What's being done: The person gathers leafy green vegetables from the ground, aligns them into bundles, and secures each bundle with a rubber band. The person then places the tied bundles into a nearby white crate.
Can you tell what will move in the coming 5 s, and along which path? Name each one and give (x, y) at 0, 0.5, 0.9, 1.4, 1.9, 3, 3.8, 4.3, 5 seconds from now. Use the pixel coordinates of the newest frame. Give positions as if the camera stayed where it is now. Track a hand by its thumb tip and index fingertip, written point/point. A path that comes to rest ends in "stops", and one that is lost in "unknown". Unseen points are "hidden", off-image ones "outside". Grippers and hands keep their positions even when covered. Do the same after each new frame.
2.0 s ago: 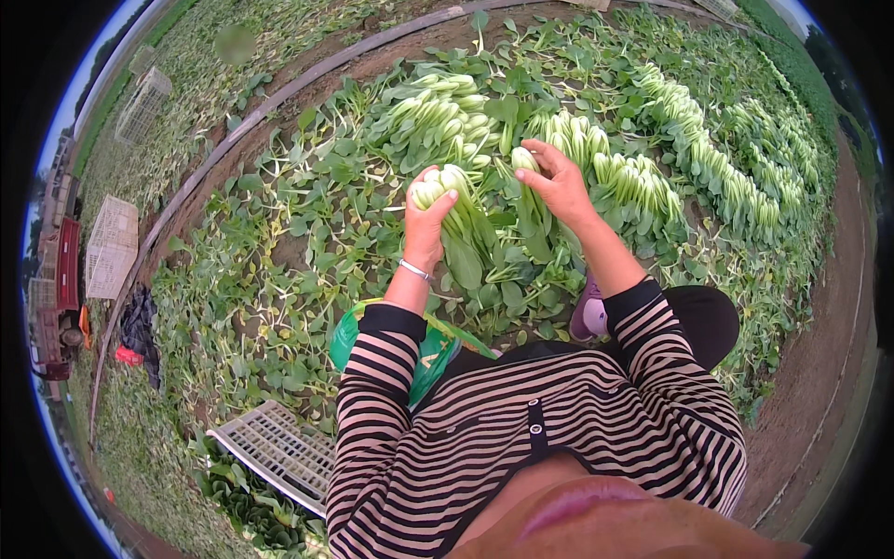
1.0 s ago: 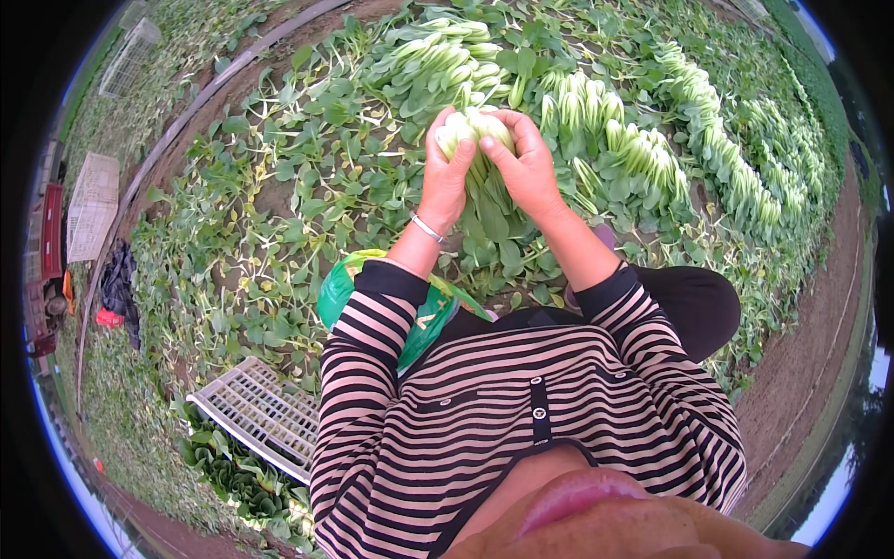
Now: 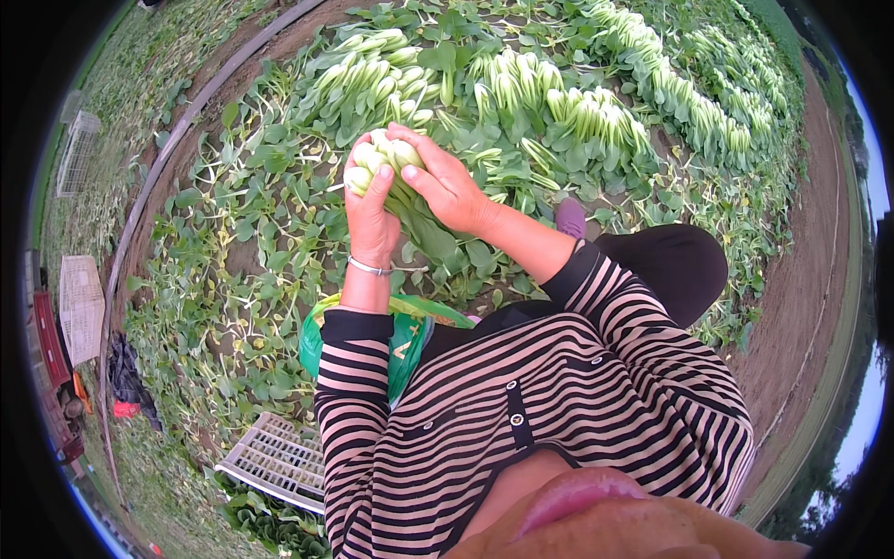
bunch of bok choy: (391, 175) (383, 174) (402, 191) (392, 193) (404, 196) (409, 194) (406, 196) (400, 191) (438, 243)
small handful of bok choy: hidden hidden hidden hidden hidden hidden (532, 122) (498, 77) (490, 136)
left hand: (384, 166)/(366, 136) (398, 170)/(365, 137) (378, 174)/(364, 135) (367, 176)/(357, 153) (372, 175)/(366, 150) (379, 173)/(372, 151) (378, 177)/(373, 145) (370, 173)/(366, 158) (412, 232)/(389, 179)
right hand: (407, 171)/(394, 132) (400, 184)/(392, 129) (415, 152)/(414, 107) (487, 83)/(511, 74) (521, 99)/(526, 99) (547, 110)/(555, 98) (510, 114)/(518, 110) (492, 81)/(505, 76) (477, 130)/(481, 109)

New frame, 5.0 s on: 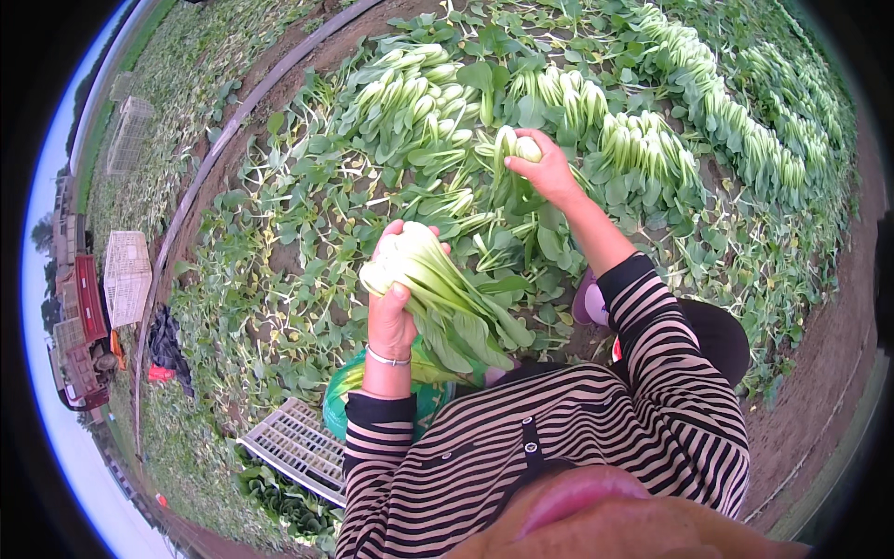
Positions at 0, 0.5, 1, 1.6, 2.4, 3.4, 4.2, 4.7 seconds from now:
bunch of bok choy: (439, 291) (478, 381) (488, 451) (445, 403) (281, 454) (344, 428) (343, 417) (342, 420)
small handful of bok choy: (518, 168) (513, 297) (542, 373) hidden hidden hidden hidden hidden
single bok choy: hidden hidden hidden hidden hidden (545, 216) (417, 382) (384, 430)
left hand: (407, 285)/(402, 220) (452, 388)/(446, 298) (466, 473)/(463, 376) (455, 408)/(400, 340) (291, 456)/(227, 418) (357, 426)/(300, 406) (352, 411)/(294, 392) (352, 410)/(297, 390)
right hand: (505, 162)/(511, 138) (486, 300)/(484, 262) (532, 370)/(520, 313) (452, 418)/(448, 341) (293, 457)/(261, 399) (530, 191)/(548, 182) (388, 315)/(380, 311) (373, 419)/(363, 392)

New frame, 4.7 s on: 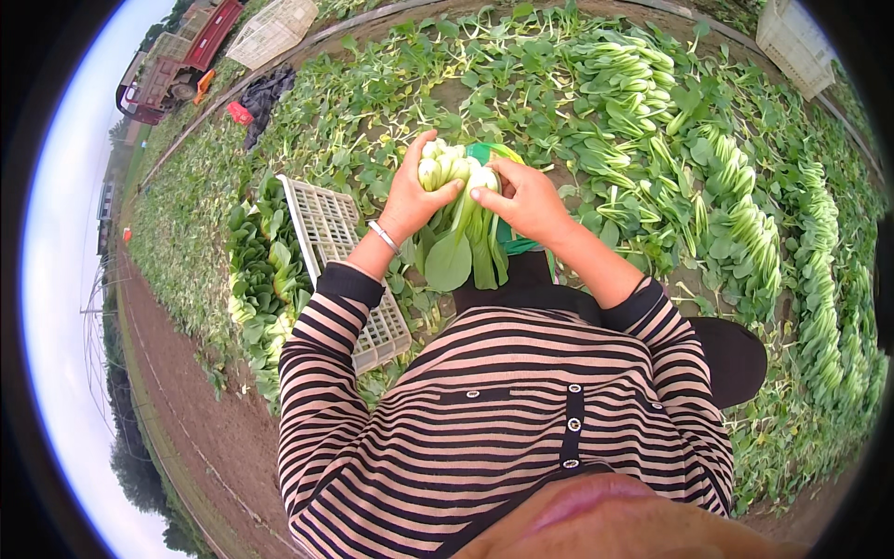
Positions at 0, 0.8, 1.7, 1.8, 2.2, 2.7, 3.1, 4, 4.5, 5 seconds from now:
bunch of bok choy: (444, 184) (446, 191) (435, 193) (431, 195) (418, 216) (448, 187) (450, 184) (439, 191) stops
single bok choy: (475, 217) (454, 215) hidden hidden hidden hidden hidden hidden hidden hidden
single bok choy: hidden hidden hidden hidden (625, 99) (633, 119) (550, 201) (487, 224) (455, 228) hidden
left hand: (459, 185)/(434, 133) (456, 181)/(432, 131) (456, 219)/(403, 156) (457, 220)/(398, 160) (401, 200)/(375, 177) (470, 213)/(416, 148) (470, 201)/(431, 128) (463, 196)/(431, 126) (454, 203)/(420, 126) (457, 208)/(409, 132)
right hand: (477, 199)/(486, 178) (456, 191)/(466, 186) (596, 138)/(596, 138) (620, 128)/(624, 127) (630, 99)/(642, 89) (654, 115)/(660, 105) (539, 183)/(542, 162) (480, 195)/(484, 171) (460, 190)/(463, 179) (449, 201)/(451, 187)

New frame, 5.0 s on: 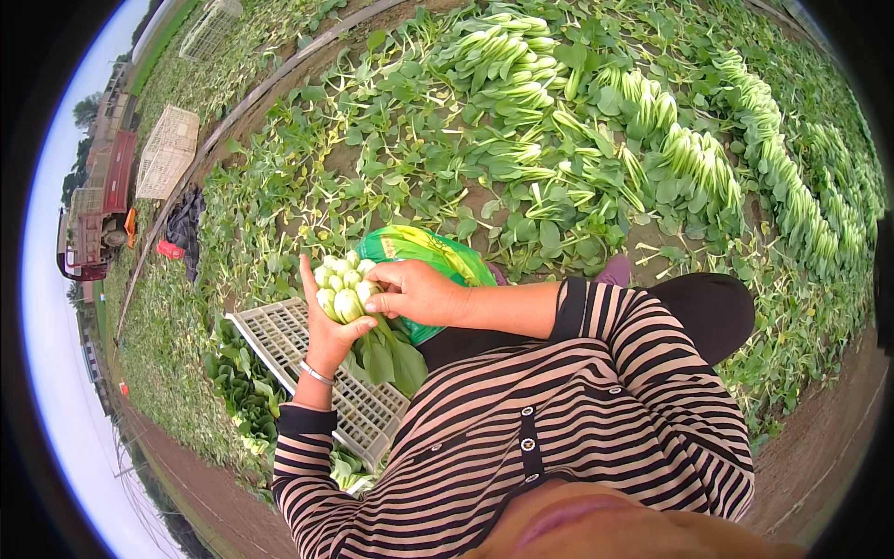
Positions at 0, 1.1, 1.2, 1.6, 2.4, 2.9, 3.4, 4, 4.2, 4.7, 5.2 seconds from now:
bunch of bok choy: (356, 302) (356, 300) (356, 298) (363, 308) (362, 312) (356, 319) (355, 321) (339, 323) (316, 308) (381, 275) (383, 278)
single bok choy: hidden (527, 77) (530, 74) (551, 84) (438, 261) (407, 317) hidden hidden hidden hidden hidden
left hand: (378, 320)/(306, 255) (391, 310)/(298, 288) (392, 309)/(300, 282) (392, 317)/(309, 281) (383, 312)/(305, 270) (368, 325)/(304, 265) (355, 329)/(318, 249) (353, 355)/(303, 265) (341, 346)/(286, 270) (401, 310)/(342, 230) (404, 309)/(351, 239)
right hand: (371, 310)/(368, 290) (537, 77)/(548, 70) (539, 74)/(550, 69) (565, 62)/(568, 56) (413, 257)/(413, 229) (380, 300)/(378, 279) (370, 306)/(375, 280) (373, 331)/(343, 266) (360, 321)/(320, 256) (420, 304)/(397, 237) (421, 304)/(406, 231)

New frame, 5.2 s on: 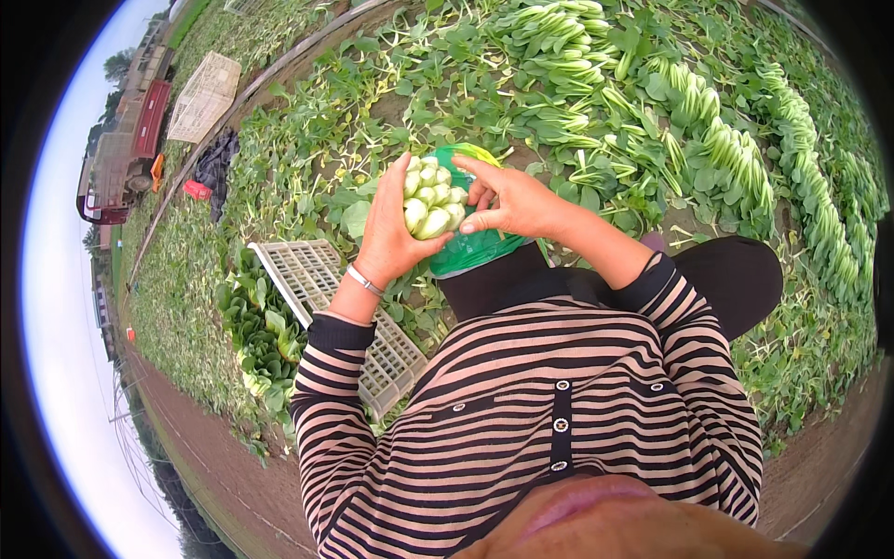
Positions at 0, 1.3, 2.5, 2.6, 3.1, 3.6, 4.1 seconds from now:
bunch of bok choy: (432, 198) (406, 209) (418, 213) (424, 196) (416, 211) stops
red rubber band: hidden hidden hidden hidden hidden (451, 119) (395, 152)
white bowl of red rubber bands: hidden (699, 258) (714, 210) stops
left hand: (447, 235)/(405, 154) (422, 237)/(379, 158) (434, 254)/(383, 183) (437, 248)/(389, 178) (443, 240)/(396, 168) (456, 230)/(395, 163) (452, 228)/(395, 160)
right hand: (467, 228)/(459, 157) (700, 289)/(696, 291) (718, 251)/(722, 253) (725, 251)/(729, 253) (773, 180)/(770, 177) (458, 116)/(455, 112) (406, 144)/(401, 145)

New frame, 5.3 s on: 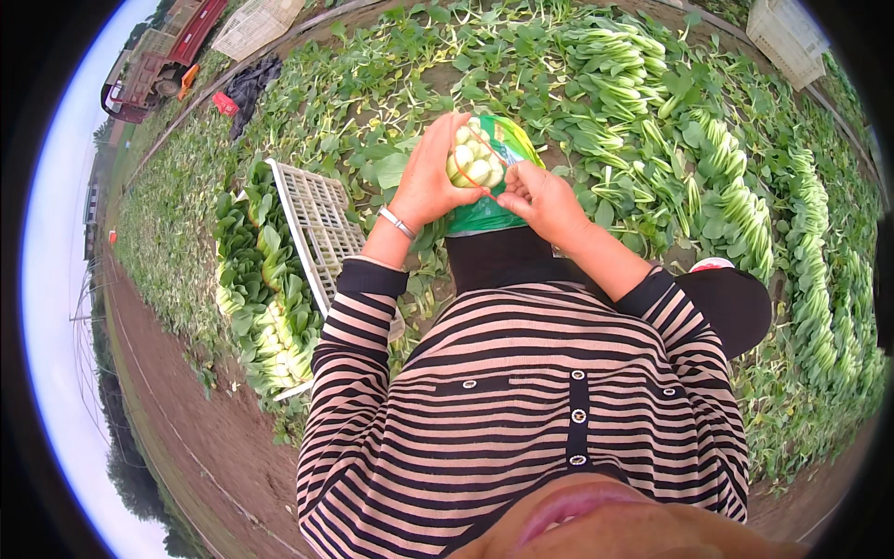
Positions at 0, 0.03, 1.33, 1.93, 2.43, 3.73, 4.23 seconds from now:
bunch of bok choy: (469, 158) (471, 157) (503, 151) (475, 175) (466, 181) (436, 201) (446, 199)
red rubber band: (478, 162) (479, 161) (486, 150) (483, 139) (481, 140) (388, 142) (406, 142)
left hand: (485, 190)/(468, 114) (484, 190)/(468, 114) (519, 191)/(478, 93) (496, 178)/(477, 103) (463, 137)/(452, 111) (383, 182)/(424, 138) (401, 178)/(432, 138)
right hand: (503, 203)/(508, 182) (503, 201)/(510, 177) (489, 86)/(498, 119) (482, 154)/(480, 115) (470, 177)/(479, 105) (433, 111)/(422, 94) (443, 143)/(442, 111)

